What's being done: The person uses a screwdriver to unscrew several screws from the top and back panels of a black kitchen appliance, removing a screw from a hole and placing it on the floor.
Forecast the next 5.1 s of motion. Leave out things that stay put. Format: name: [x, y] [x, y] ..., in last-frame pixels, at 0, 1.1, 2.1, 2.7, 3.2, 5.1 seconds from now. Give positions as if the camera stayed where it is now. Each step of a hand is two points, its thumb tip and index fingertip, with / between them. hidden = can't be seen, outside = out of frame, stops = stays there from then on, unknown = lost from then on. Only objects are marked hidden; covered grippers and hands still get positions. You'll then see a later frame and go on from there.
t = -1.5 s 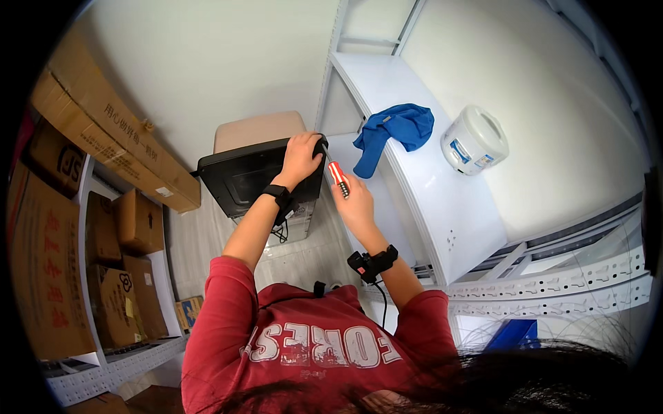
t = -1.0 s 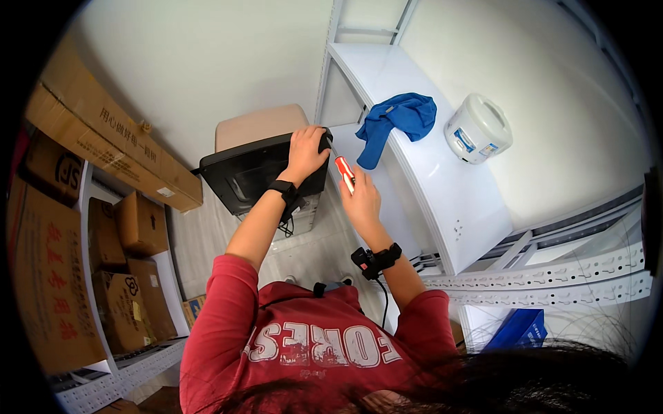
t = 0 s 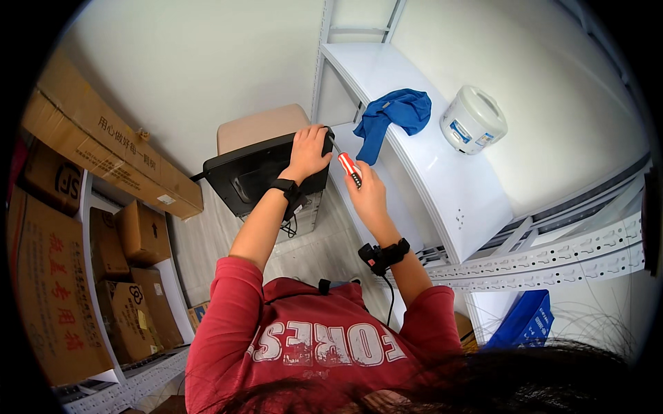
right hand: [347, 176]/[357, 164] [351, 179]/[362, 164] [352, 185]/[367, 174] [353, 184]/[366, 176] [350, 184]/[363, 179] [350, 193]/[362, 175]

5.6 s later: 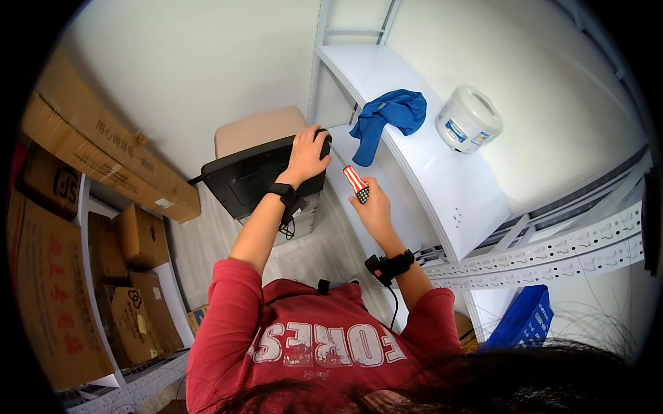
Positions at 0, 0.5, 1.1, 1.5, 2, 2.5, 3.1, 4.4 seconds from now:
flag-patterned screwdriver: [351, 176] [390, 191] [458, 243] [459, 240] [456, 232] [450, 235] [450, 237] [461, 225]
small metal screw: [333, 149] [375, 155] [461, 208] [461, 208] [455, 199] [448, 201] hidden hidden
left hand: [327, 155]/[326, 133] [375, 149]/[378, 147] [462, 203]/[463, 203] [464, 204]/[465, 203] [454, 195]/[456, 198] [451, 197]/[449, 200] [450, 195]/[446, 196] [449, 223]/[455, 217]
right hand: [352, 197]/[364, 181] [388, 216]/[403, 200] [446, 261]/[461, 254] [449, 259]/[464, 251] [445, 248]/[460, 245] [442, 253]/[457, 247] [442, 254]/[456, 249] [451, 232]/[458, 236]

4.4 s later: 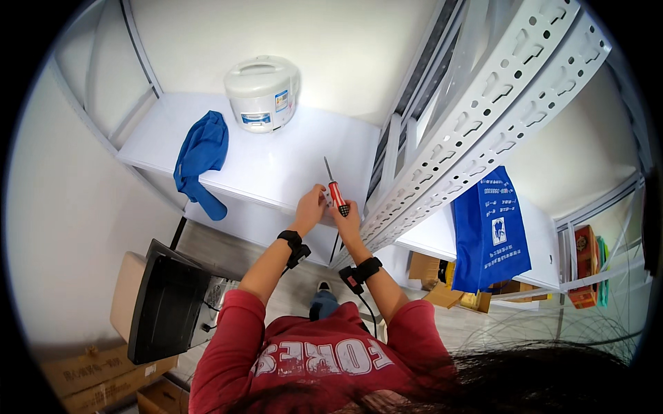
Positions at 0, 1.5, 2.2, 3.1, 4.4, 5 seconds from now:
flag-patterned screwdriver: [335, 190] [221, 278] stops
left hand: [323, 200]/[323, 190] [184, 272]/[163, 266] [209, 275]/[205, 274] [221, 268]/[231, 276] stops
right hand: [331, 207]/[342, 202] [233, 290]/[231, 276] [233, 287]/[229, 273] [235, 282]/[221, 269] [234, 285]/[219, 272] [235, 281]/[228, 270]

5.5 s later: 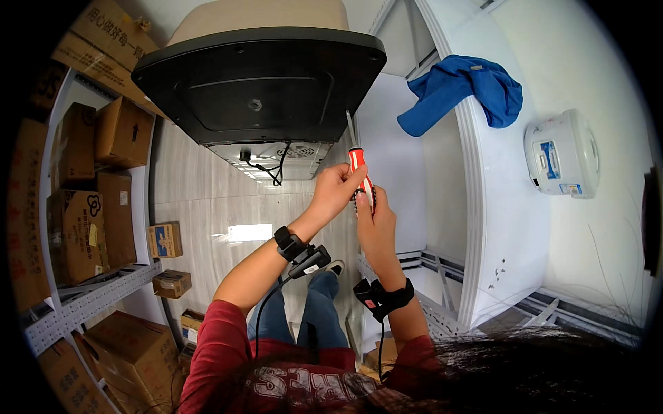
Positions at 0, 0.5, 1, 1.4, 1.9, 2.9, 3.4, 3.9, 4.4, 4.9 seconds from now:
left hand: [364, 167]/[359, 186] [367, 165]/[372, 182] [366, 167]/[371, 181] [367, 170]/[375, 176] [364, 173]/[373, 171] [366, 172]/[371, 168] [367, 170]/[369, 170] [356, 170]/[363, 169] [355, 172]/[359, 166] [358, 173]/[357, 168]
right hand: [358, 195]/[366, 187] [370, 201]/[385, 178] [371, 199]/[384, 186] [369, 201]/[388, 183] [358, 203]/[379, 183] [356, 203]/[377, 187] [354, 203]/[376, 186] [359, 206]/[365, 192] [356, 204]/[356, 195] [341, 206]/[360, 192]

